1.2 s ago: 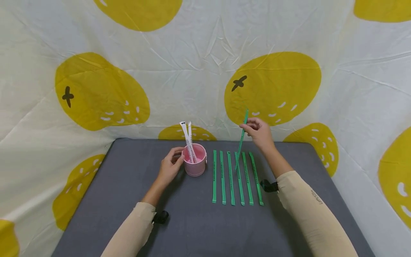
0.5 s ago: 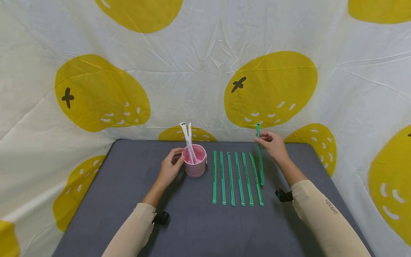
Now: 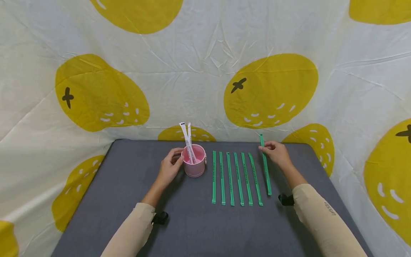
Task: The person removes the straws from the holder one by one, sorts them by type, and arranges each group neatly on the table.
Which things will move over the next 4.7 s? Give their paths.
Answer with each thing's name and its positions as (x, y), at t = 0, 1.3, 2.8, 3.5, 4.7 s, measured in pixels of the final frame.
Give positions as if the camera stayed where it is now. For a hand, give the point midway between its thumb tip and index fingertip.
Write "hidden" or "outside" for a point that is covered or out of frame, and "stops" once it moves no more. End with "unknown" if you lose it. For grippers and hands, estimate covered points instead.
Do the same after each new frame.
green wrapped straw: (266, 165) (266, 178) stops
right hand: (266, 147) (265, 163) (265, 164) (267, 165) (267, 161)

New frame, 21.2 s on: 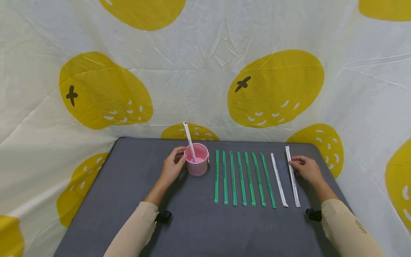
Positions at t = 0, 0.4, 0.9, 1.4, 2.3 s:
right hand: (295, 161) (292, 165) (291, 167) (290, 167) (282, 153)

